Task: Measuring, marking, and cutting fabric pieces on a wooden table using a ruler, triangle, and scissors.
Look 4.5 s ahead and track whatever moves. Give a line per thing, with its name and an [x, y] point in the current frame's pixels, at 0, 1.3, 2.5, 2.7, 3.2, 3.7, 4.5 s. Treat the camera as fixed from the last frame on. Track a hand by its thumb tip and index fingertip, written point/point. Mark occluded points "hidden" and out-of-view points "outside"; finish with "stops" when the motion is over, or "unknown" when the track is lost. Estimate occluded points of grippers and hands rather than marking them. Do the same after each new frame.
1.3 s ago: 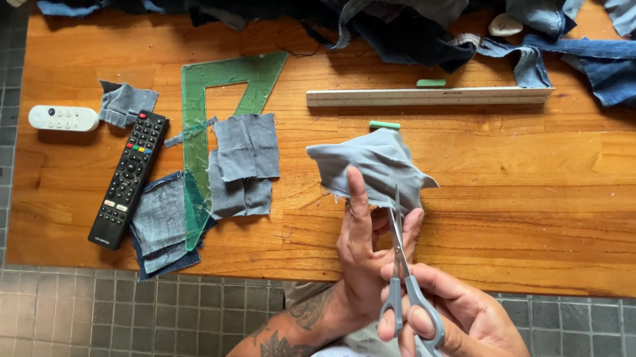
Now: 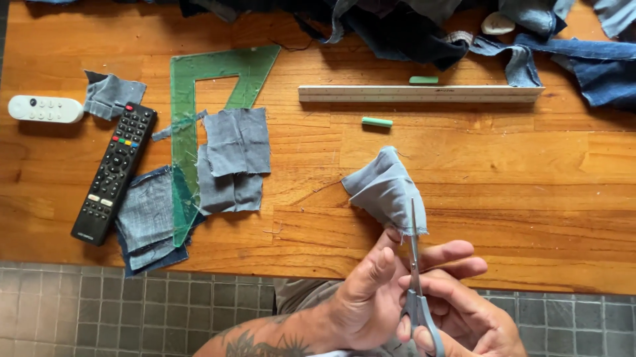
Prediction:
light blue denim scrap: [389, 191] [402, 205] [410, 214] [418, 220] [419, 219] [416, 217] [405, 203]
gray-handled scissors: [415, 275] [431, 275] [443, 272] [449, 270] [453, 261] [457, 243] [455, 217]
left hand: [385, 257]/[413, 238] [418, 248]/[449, 262] [423, 258]/[419, 255] [425, 263]/[407, 268] [424, 265]/[405, 271] [419, 266]/[396, 272] [401, 249]/[384, 257]
right hand: [416, 336]/[404, 281] [492, 346]/[411, 280] [456, 330]/[429, 281] [488, 338]/[437, 275] [456, 323]/[449, 265] [460, 295]/[441, 246] [456, 258]/[442, 216]

